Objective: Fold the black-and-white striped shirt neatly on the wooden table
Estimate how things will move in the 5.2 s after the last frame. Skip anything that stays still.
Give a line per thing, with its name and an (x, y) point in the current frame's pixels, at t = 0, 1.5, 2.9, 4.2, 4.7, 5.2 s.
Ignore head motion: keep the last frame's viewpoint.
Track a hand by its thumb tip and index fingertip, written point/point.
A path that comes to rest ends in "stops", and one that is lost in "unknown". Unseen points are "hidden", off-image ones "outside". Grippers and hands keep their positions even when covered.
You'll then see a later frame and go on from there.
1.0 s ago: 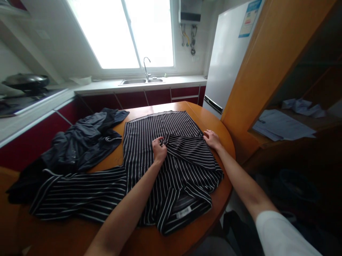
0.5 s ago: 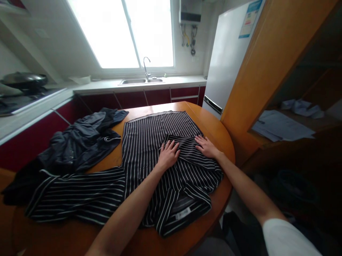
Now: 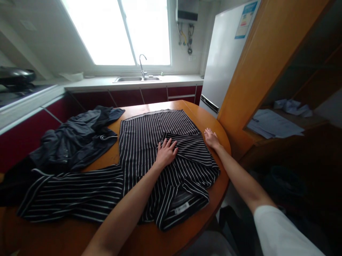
black-and-white striped shirt: (159, 158) (159, 156) (160, 157) (160, 157) (163, 157) (167, 157)
left hand: (177, 148)/(176, 142) (163, 146)/(167, 140) (169, 143)/(168, 137) (177, 148)/(178, 142) (173, 146)/(173, 140) (174, 148)/(173, 141)
right hand: (204, 133)/(203, 129) (219, 169)/(218, 171) (212, 144)/(213, 140) (179, 159)/(181, 148) (179, 146)/(182, 137) (179, 148)/(181, 141)

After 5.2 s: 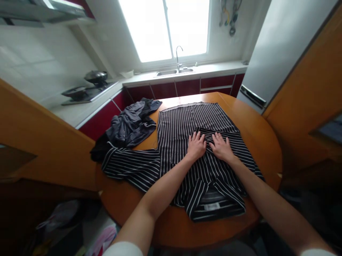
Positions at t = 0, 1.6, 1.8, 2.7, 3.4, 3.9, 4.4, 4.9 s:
black-and-white striped shirt: (197, 149) (204, 152) (202, 152) (202, 151) (202, 155) stops
left hand: (205, 141)/(204, 135) (210, 143)/(206, 134) (184, 137)/(184, 127) unknown
right hand: (210, 142)/(212, 135) (211, 143)/(213, 137) (212, 143)/(213, 137) (212, 143)/(213, 137) (199, 142)/(193, 142) (200, 143)/(198, 131) (206, 136)/(207, 128) (207, 140)/(206, 132)

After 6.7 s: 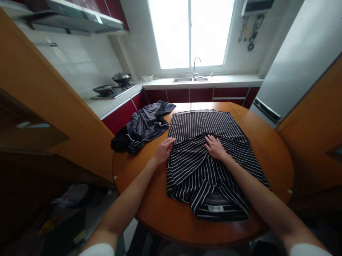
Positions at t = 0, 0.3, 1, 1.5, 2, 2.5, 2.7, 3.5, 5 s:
left hand: (172, 145)/(176, 140) (167, 142)/(168, 139) (172, 140)/(175, 140) (185, 150)/(185, 142) (192, 157)/(195, 148) (190, 153)/(196, 148) (196, 172)/(204, 163) (184, 181)/(193, 171) (169, 148)/(171, 142)
right hand: (206, 142)/(206, 136) (205, 144)/(206, 137) (205, 144)/(205, 138) (214, 139)/(219, 134) (198, 149)/(199, 139) (223, 131)/(220, 127) (221, 132)/(219, 129) (276, 153)/(272, 144) (271, 146)/(264, 147)

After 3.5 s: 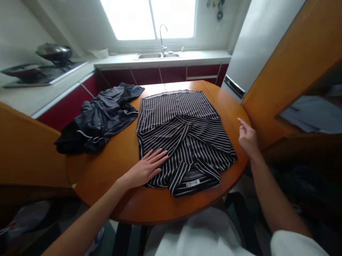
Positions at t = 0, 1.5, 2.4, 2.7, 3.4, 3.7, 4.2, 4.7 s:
left hand: (161, 169)/(170, 157) (139, 139)/(142, 132) (137, 126)/(141, 124) (140, 127)/(144, 126) (139, 129)/(143, 126) (144, 131)/(147, 128) (165, 146)/(171, 140) (171, 151)/(177, 144)
right hand: (240, 126)/(237, 118) (237, 120)/(231, 122) (222, 112)/(220, 114) (223, 112)/(220, 114) (224, 113)/(221, 114) (224, 112)/(221, 114) (223, 111)/(220, 113) (217, 110)/(213, 112)

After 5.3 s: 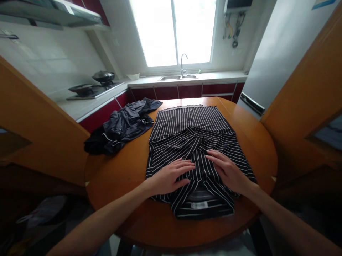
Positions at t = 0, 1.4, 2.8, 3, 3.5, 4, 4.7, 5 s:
left hand: (189, 181)/(197, 168) (194, 187)/(204, 173) (195, 189)/(205, 176) (196, 190)/(207, 175) (197, 207)/(211, 186) (198, 208)/(211, 186) (198, 207)/(211, 185) (191, 223)/(204, 189)
right hand: (215, 164)/(204, 157) (217, 170)/(204, 161) (215, 167)/(208, 158) (215, 166)/(208, 156) (211, 177)/(202, 166) (217, 165)/(209, 157) (220, 163)/(217, 153) (222, 202)/(210, 180)

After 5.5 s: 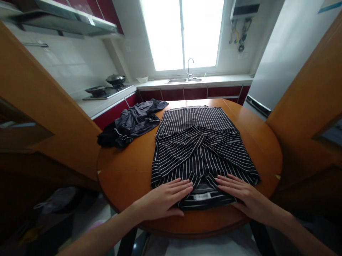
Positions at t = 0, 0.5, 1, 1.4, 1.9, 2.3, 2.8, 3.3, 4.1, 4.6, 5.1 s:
left hand: (183, 216)/(196, 189) (181, 196)/(188, 191) (181, 175)/(183, 172) (182, 166)/(182, 161) (173, 182)/(175, 170) (174, 179)/(178, 168) (192, 190)/(200, 171) (180, 190)/(191, 180) (159, 182)/(164, 180) (166, 188)/(180, 181) (163, 182)/(180, 181)
right hand: (229, 201)/(216, 188) (229, 195)/(220, 191) (227, 170)/(219, 166) (221, 165)/(220, 157) (237, 173)/(233, 167) (234, 173)/(230, 169) (212, 185)/(206, 165) (220, 185)/(214, 166) (242, 180)/(233, 169) (240, 182)/(231, 172) (244, 177)/(226, 172)

